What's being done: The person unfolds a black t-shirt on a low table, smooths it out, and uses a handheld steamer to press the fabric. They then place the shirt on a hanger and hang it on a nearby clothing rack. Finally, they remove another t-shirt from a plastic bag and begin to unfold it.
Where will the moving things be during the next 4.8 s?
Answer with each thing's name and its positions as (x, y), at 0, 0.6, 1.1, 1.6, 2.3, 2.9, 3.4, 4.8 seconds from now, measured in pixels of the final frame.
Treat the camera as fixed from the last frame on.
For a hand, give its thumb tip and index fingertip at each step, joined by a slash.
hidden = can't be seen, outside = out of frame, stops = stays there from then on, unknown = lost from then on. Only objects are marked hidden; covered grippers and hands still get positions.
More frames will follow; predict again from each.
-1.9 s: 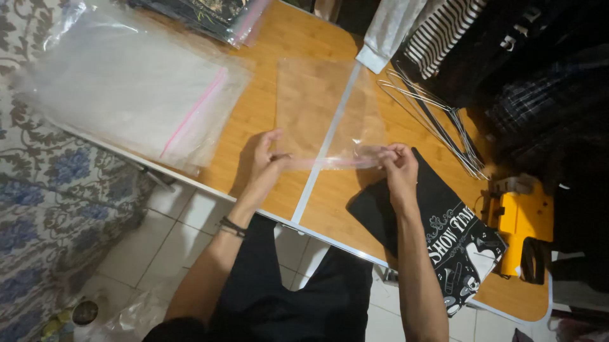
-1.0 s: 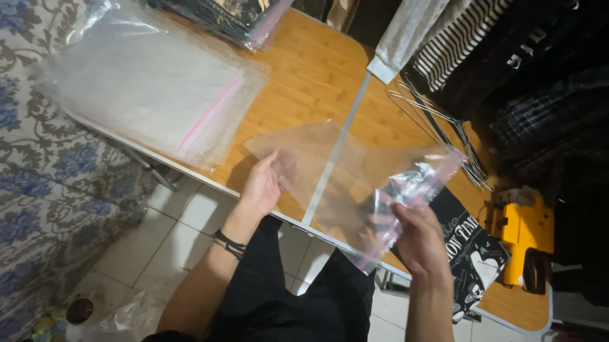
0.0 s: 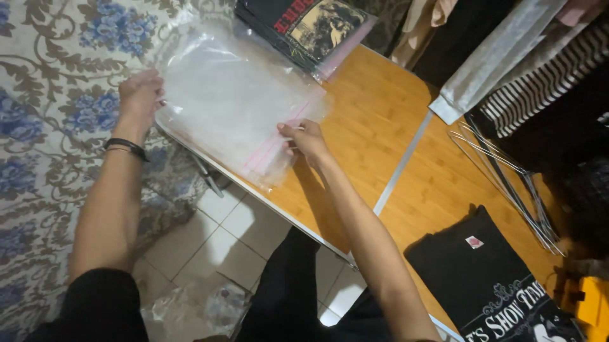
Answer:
clear plastic bag with pink zip: (231, 106) (249, 115) stops
black "It's Show Time" t-shirt: (495, 290) (495, 290) (504, 340) (493, 321) (410, 243) (429, 257) (411, 239) (394, 241)
left hand: (161, 81)/(160, 71) (170, 100)/(132, 74) (398, 263)/(401, 247) (419, 291)/(420, 256) (343, 226)/(339, 197) (402, 257)/(407, 232) (393, 184)/(411, 153) (380, 209)/(376, 187)
right hand: (279, 125)/(282, 128) (304, 143)/(316, 132) (463, 300)/(474, 291) (456, 311)/(475, 298) (376, 241)/(395, 220) (371, 244)/(391, 224) (439, 260)/(438, 247) (394, 212)/(415, 191)

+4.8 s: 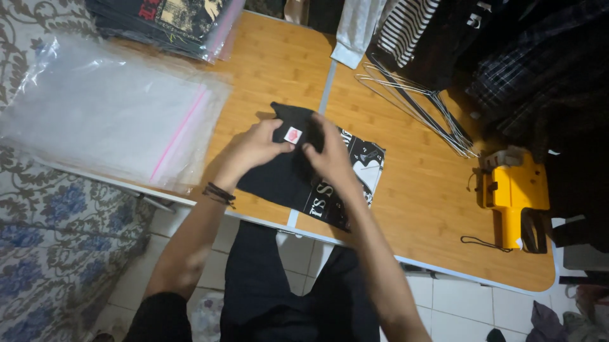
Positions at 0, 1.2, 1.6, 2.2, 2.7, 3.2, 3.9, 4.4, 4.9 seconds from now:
black "It's Show Time" t-shirt: (309, 171) (356, 187) (351, 186) (350, 183) (335, 180) (336, 179) (331, 182) (333, 182) (335, 186)
left hand: (293, 148)/(284, 130) (288, 170)/(277, 142) (282, 170)/(273, 144) (265, 169)/(264, 143) (209, 147)/(208, 129) (263, 154)/(254, 132) (281, 181)/(286, 161) (305, 194)/(313, 175) (241, 180)/(246, 164)
right hand: (304, 144)/(315, 116) (471, 181)/(471, 179) (453, 181)/(485, 161) (404, 186)/(413, 165) (402, 185)/(411, 166) (404, 184)/(413, 165) (418, 193)/(431, 184) (418, 270)/(419, 257) (436, 268)/(434, 252)

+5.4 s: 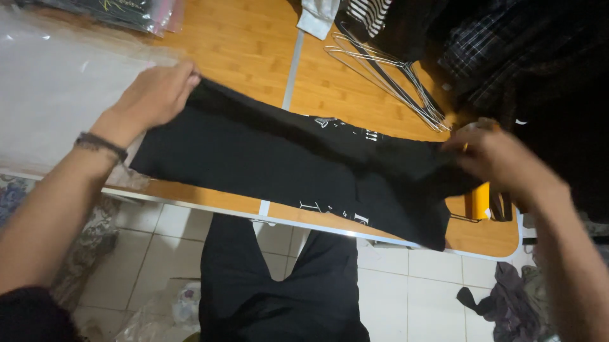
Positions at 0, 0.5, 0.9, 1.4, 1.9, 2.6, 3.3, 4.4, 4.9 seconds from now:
black "It's Show Time" t-shirt: (300, 161) (307, 134) (308, 129) (304, 127) (304, 127) (305, 127) (302, 144) (306, 143) (312, 142)
left hand: (197, 80)/(192, 75) (206, 45)/(208, 27) (204, 46)/(204, 32) (218, 82)/(220, 68) (228, 137)/(232, 111) (225, 135)/(227, 114) (188, 193)/(186, 186) (202, 228)/(195, 217) (349, 184)/(349, 181)
right hand: (455, 160)/(444, 148) (470, 33)/(482, 19) (452, 30)/(452, 16) (396, 106)/(399, 89) (374, 193)/(378, 176) (410, 126)/(411, 118) (418, 266)/(412, 255) (391, 278)/(387, 262) (404, 221)/(407, 215)

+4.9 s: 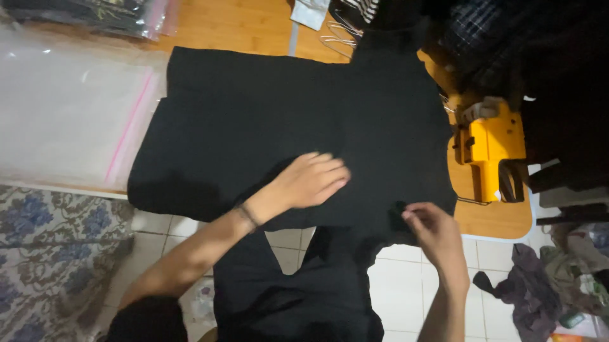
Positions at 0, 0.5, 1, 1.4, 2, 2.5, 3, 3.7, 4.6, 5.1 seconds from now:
black "It's Show Time" t-shirt: (304, 141) (292, 135) (289, 131) (285, 122) (260, 134) (249, 134) (212, 145) (211, 149) (275, 165) (265, 223)
left hand: (343, 183)/(343, 179) (411, 119)/(444, 105) (426, 114)/(446, 110) (422, 57)/(438, 54) (296, 105)/(305, 89) (317, 181)/(279, 146) (164, 157)/(149, 151) (145, 169)/(126, 163) (186, 173)/(187, 155) (209, 148)/(206, 130)
right hand: (402, 218)/(405, 211) (424, 216)/(451, 214) (416, 218)/(428, 216) (387, 211)/(396, 206) (336, 123)/(372, 86) (306, 87)/(311, 84) (194, 28)/(204, 8) (170, 73)/(160, 56) (362, 115)/(370, 104) (371, 163)/(382, 154)

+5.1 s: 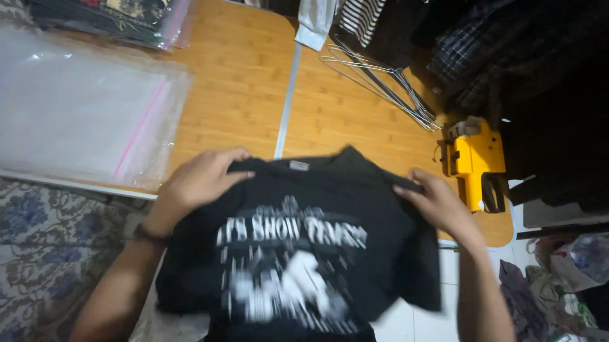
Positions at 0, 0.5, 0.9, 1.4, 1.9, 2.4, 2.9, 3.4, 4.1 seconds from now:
black "It's Show Time" t-shirt: (295, 247) (297, 234) (312, 221) (320, 181) (304, 192) (310, 228) (321, 182) (309, 187) (319, 175)
left hand: (251, 175)/(247, 157) (238, 180)/(226, 181) (221, 191)/(224, 182) (257, 82)/(245, 74) (258, 117)/(253, 113) (238, 167)/(245, 164) (212, 46)/(207, 26) (251, 104)/(236, 93) (245, 100)/(228, 71)
right hand: (398, 192)/(407, 184) (391, 178)/(396, 181) (456, 215)/(452, 212) (438, 136)/(446, 131) (382, 192)/(394, 180) (417, 243)/(412, 240) (472, 110)/(479, 100) (402, 130)/(420, 132) (423, 168)/(447, 152)

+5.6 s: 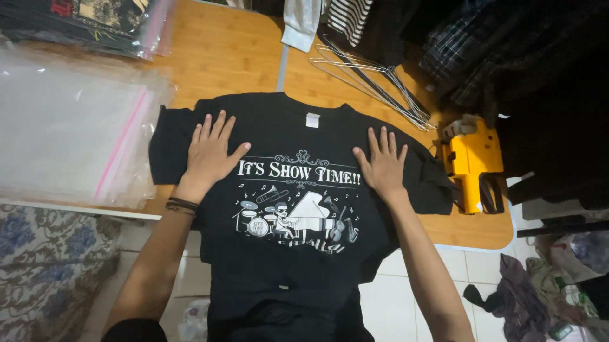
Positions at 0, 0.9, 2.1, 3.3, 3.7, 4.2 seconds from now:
black "It's Show Time" t-shirt: (297, 190) (297, 190) (304, 200) stops
yellow price label gun: (474, 160) (471, 151) (340, 145) stops
left hand: (248, 146)/(231, 116) (311, 140)/(310, 123) (303, 132)/(298, 126) (293, 128)/(290, 137) stops
right hand: (355, 152)/(372, 129) (455, 179)/(487, 176) (376, 173)/(369, 162) (364, 169)/(374, 147) stops

